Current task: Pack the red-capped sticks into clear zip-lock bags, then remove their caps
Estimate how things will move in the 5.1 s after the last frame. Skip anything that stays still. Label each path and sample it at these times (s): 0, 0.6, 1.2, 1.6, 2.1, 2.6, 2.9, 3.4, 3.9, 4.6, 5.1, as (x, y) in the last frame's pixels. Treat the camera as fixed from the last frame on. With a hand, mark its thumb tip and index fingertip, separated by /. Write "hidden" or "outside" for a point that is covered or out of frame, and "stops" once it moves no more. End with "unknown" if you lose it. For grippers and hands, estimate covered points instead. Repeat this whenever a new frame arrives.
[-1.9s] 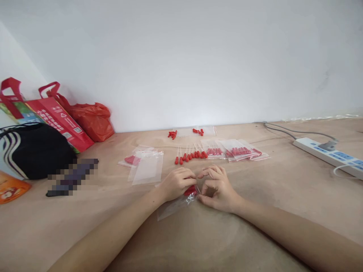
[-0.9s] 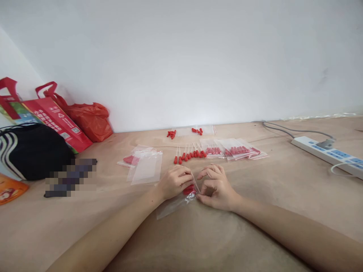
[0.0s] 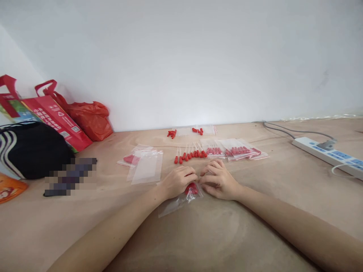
clear zip-lock bag: (183, 199) (182, 201) (189, 185) (189, 184) (190, 183) (190, 184) (190, 185) (190, 185) (185, 185) (185, 185) (188, 185)
small bunch of red-capped sticks: hidden hidden hidden hidden (194, 183) (198, 180) (204, 176) (220, 165) (198, 148) (187, 154) hidden
left hand: (194, 178)/(195, 183) (197, 185)/(194, 188) (190, 190)/(194, 173) (187, 186)/(189, 175) (188, 185)/(191, 176) (187, 185)/(190, 178) (187, 185)/(190, 178) (187, 186)/(189, 178) (180, 164)/(181, 155) (185, 163)/(184, 151) (186, 187)/(190, 175)
right hand: (205, 184)/(200, 184) (203, 184)/(202, 191) (206, 180)/(200, 182) (201, 196)/(197, 180) (200, 191)/(201, 183) (203, 187)/(199, 183) (210, 181)/(208, 172) (223, 164)/(222, 160) (198, 145)/(192, 143) (184, 160)/(184, 150) (203, 186)/(202, 180)

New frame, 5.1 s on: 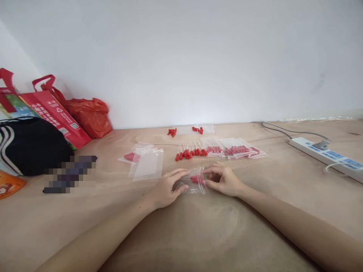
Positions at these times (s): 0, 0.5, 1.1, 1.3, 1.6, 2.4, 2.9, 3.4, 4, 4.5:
clear zip-lock bag: (189, 182) (191, 183) (191, 180) (191, 181) (190, 182) (144, 162) (148, 163) (148, 163) (145, 159) (141, 156)
clear zip-lock bag: (130, 157) (130, 157) (130, 157) (130, 157) (130, 157) (130, 157) (130, 157) (152, 166) (202, 184) (199, 179)
small bunch of red-capped sticks: (193, 179) (200, 180) (222, 155) (219, 140) (197, 146) hidden hidden hidden hidden hidden
stack of empty zip-lock bags: (147, 162) (147, 162) (147, 162) (147, 162) (147, 162) (147, 162) (147, 162) (147, 162) (145, 159) (141, 156)
left hand: (187, 184)/(192, 173) (188, 193)/(194, 174) (188, 216)/(200, 195) (188, 219)/(201, 188) (191, 197)/(198, 183) (143, 156)/(137, 154) (132, 150)/(123, 153) unknown
right hand: (204, 183)/(202, 177) (203, 185)/(206, 180) (230, 155)/(231, 152) (222, 144)/(225, 141) (199, 148)/(194, 146) (206, 165)/(203, 163) (204, 167)/(200, 166) (198, 170)/(196, 170) (203, 175)/(204, 170) (208, 169)/(207, 158)

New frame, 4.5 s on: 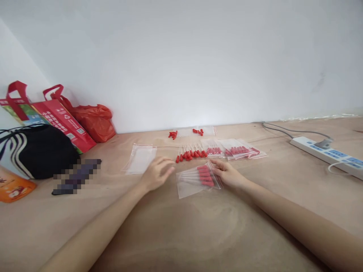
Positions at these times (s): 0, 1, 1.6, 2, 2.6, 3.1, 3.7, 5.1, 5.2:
clear zip-lock bag: (197, 180) (192, 183) (191, 187) (191, 189) (190, 188) (190, 189) (189, 197) (191, 188) (191, 188)
left hand: (165, 165)/(168, 161) (201, 186)/(204, 174) (201, 179)/(202, 181) (202, 184)/(207, 185) (201, 182)/(200, 187) (200, 181)/(203, 182) (202, 185)/(198, 189) (188, 191)/(192, 177) (187, 190)/(192, 177)
right hand: (208, 170)/(207, 159) (207, 183)/(201, 166) (204, 184)/(203, 165) (204, 184)/(207, 177) (205, 186)/(202, 186) (207, 185)/(208, 190) (206, 190)/(207, 193) (201, 202)/(198, 183) (200, 199)/(198, 182)

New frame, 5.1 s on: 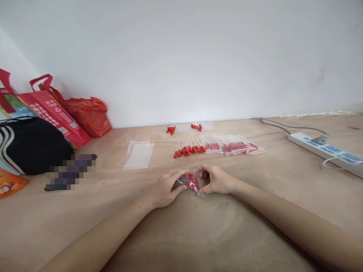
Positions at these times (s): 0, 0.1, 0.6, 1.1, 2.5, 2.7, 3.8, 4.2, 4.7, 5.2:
clear zip-lock bag: (189, 183) (189, 183) (189, 184) (188, 182) (188, 180) (187, 181) (181, 184) (182, 185) (183, 189) (181, 189)
small bunch of red-capped sticks: hidden hidden (191, 184) (195, 179) (225, 155) (211, 150) (171, 152) stops
small bunch of red-capped sticks: hidden hidden hidden hidden (190, 180) (190, 180) (188, 180) (188, 180) (185, 188) (188, 185)
left hand: (186, 186)/(190, 172) (185, 185)/(189, 172) (185, 183)/(189, 174) (184, 182)/(189, 173) (183, 181)/(186, 172) (186, 168)/(188, 168) (177, 145)/(169, 151) (173, 162)/(170, 153) (180, 184)/(184, 170) (186, 201)/(191, 177)
right hand: (198, 196)/(196, 178) (198, 194)/(195, 177) (194, 199)/(192, 182) (194, 188)/(190, 180) (228, 151)/(229, 154) (213, 153)/(214, 153) (205, 175)/(202, 176) (199, 182)/(196, 177) (192, 199)/(190, 183) (192, 196)/(190, 184)

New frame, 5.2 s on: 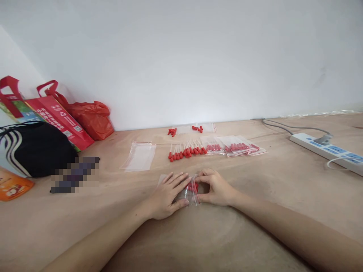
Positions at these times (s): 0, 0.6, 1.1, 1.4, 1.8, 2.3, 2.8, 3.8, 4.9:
clear zip-lock bag: (183, 190) (184, 190) (179, 188) (169, 199) (134, 157) (137, 166) (129, 168) stops
clear zip-lock bag of red-capped sticks: (239, 146) (239, 146) (239, 146) (239, 146) (239, 146) (239, 146) (239, 146) (230, 146) (193, 190)
small bunch of red-capped sticks: (190, 187) (202, 185) (215, 181) (218, 180) (202, 145) (178, 151) hidden hidden hidden
left hand: (188, 203)/(193, 179) (187, 203)/(194, 184) (185, 195)/(184, 179) (174, 186)/(169, 179) (131, 153)/(122, 147) (145, 158)/(145, 154) (160, 156)/(160, 152) (172, 152)/(173, 154) (201, 193)/(205, 176)
right hand: (194, 198)/(191, 186) (209, 191)/(206, 187) (225, 186)/(223, 183) (226, 186)/(225, 182) (207, 149)/(205, 146) (178, 153)/(176, 153) (213, 152)/(212, 148) (247, 143)/(242, 142) (209, 190)/(205, 171)

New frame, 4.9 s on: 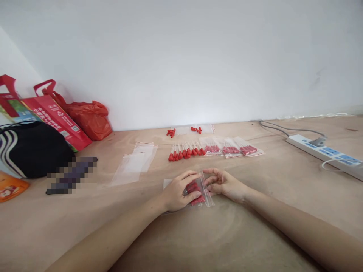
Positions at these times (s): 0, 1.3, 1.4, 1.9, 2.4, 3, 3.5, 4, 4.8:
clear zip-lock bag of red-capped sticks: (192, 191) (188, 198) (188, 199) (186, 198) (187, 202) (191, 194) (192, 190) stops
left hand: (199, 193)/(203, 177) (206, 191)/(204, 195) (205, 190)/(203, 195) (199, 185)/(200, 191) (200, 189)/(201, 192) (197, 201)/(200, 184) (196, 203)/(198, 176) (195, 199)/(196, 179) (196, 202)/(199, 182)
right hand: (208, 191)/(203, 172) (206, 192)/(204, 171) (206, 191)/(204, 173) (207, 190)/(202, 191) (209, 190)/(206, 194) (211, 201)/(210, 202) (205, 194)/(199, 192) (204, 202)/(199, 186) (203, 206)/(200, 192)

